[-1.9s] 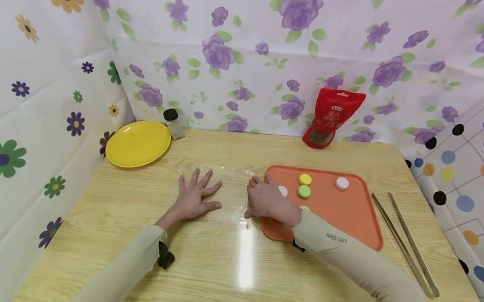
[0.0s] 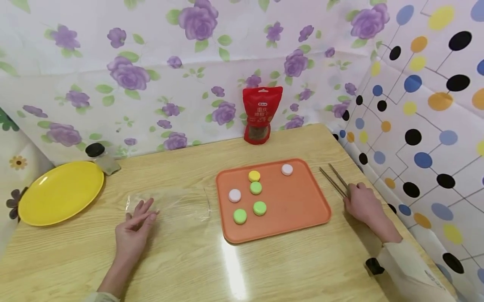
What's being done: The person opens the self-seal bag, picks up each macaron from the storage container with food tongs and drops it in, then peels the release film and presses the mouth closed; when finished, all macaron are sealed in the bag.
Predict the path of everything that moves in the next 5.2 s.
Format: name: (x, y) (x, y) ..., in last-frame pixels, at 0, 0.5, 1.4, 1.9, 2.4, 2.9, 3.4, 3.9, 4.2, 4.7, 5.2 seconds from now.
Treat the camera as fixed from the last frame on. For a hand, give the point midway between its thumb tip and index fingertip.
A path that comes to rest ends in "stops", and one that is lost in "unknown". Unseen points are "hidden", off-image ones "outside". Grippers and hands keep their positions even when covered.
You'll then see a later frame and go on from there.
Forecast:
metal food tongs: (348, 194) (335, 189) (314, 185) (247, 195) (199, 208) (189, 211) (185, 213) (230, 196) (278, 183) (302, 179) (294, 179)
pale pink macaron: (287, 169) (287, 169) (274, 173) (204, 202) (159, 227) hidden hidden hidden hidden hidden hidden
right hand: (342, 195) (323, 186) (300, 183) (234, 197) (192, 209) (183, 212) (183, 213) (224, 197) (268, 184) (291, 179) (282, 179)

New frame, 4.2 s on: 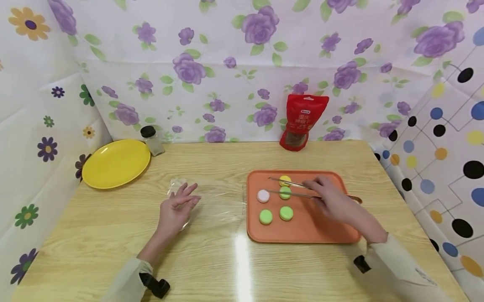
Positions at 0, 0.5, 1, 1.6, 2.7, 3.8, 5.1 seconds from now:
metal food tongs: (313, 191) (338, 192) (329, 190) (319, 191) (233, 206) (239, 204) (331, 203)
yellow macaron: (285, 180) (285, 180) (285, 181) (275, 184) (192, 208) (178, 206) (178, 206)
right hand: (301, 191) (324, 190) (315, 189) (305, 190) (224, 205) (231, 203) (318, 200)

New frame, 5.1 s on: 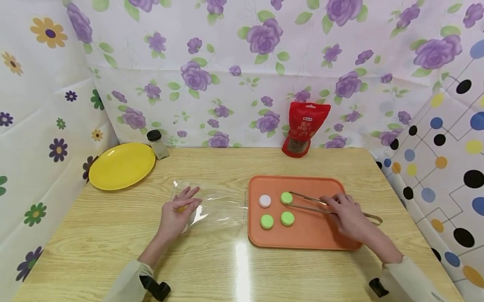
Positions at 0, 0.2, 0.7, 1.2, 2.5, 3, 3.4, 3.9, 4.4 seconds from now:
metal food tongs: (333, 209) (331, 208) (331, 209) (331, 209) (286, 210) (249, 207) (235, 206) (227, 207) (225, 207)
green macaron: (287, 198) (287, 198) (286, 198) (287, 199) (238, 208) (204, 205) hidden hidden hidden
right hand: (319, 205) (317, 205) (316, 206) (317, 206) (273, 209) (238, 206) (226, 204) (218, 202) (215, 204)

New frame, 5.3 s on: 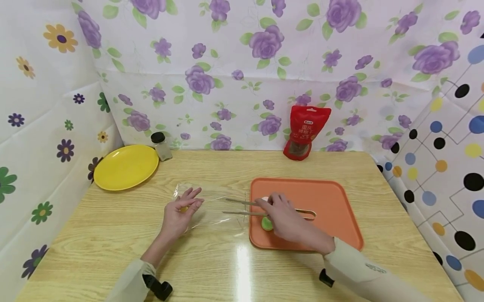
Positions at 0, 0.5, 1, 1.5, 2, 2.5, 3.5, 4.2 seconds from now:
metal food tongs: (270, 211) (314, 213) (339, 228) (335, 231) (334, 231) (334, 230) (289, 215) (250, 213)
green macaron: (288, 220) (288, 220) (288, 220) (289, 220) (288, 220) (288, 219) (243, 213) (206, 220)
right hand: (259, 207) (301, 210) (323, 223) (319, 226) (318, 226) (318, 225) (275, 213) (240, 212)

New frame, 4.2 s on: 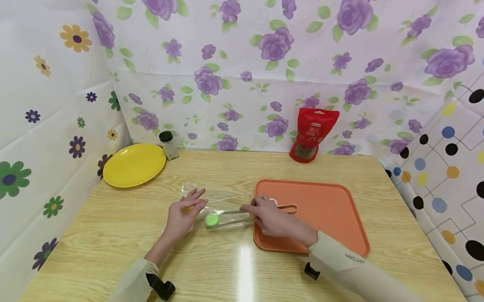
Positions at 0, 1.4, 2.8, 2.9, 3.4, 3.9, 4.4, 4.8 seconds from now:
metal food tongs: (256, 214) (242, 218) (318, 216) (316, 215) (313, 215) (306, 212) (289, 214) (266, 213)
green macaron: (212, 220) (199, 227) stops
pale pink macaron: (273, 200) (273, 200) (273, 200) (273, 200) (271, 204) (262, 204) (244, 212) (222, 212)
right hand: (245, 212) (234, 217) (304, 212) (302, 211) (298, 210) (290, 209) (273, 213) (252, 211)

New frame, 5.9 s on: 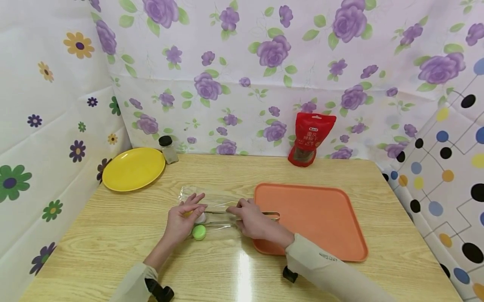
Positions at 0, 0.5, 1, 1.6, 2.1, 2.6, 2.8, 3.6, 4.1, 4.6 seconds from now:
metal food tongs: (240, 217) (247, 217) (278, 219) (314, 230) (320, 235) (318, 236) (317, 236) (308, 232) (275, 222) (254, 213)
green macaron: (271, 229) (271, 229) (271, 229) (271, 229) (271, 229) (271, 228) (271, 229) (262, 224) (231, 215) (213, 204)
right hand: (229, 215) (237, 214) (267, 215) (300, 225) (305, 230) (303, 232) (302, 232) (292, 227) (261, 218) (242, 209)

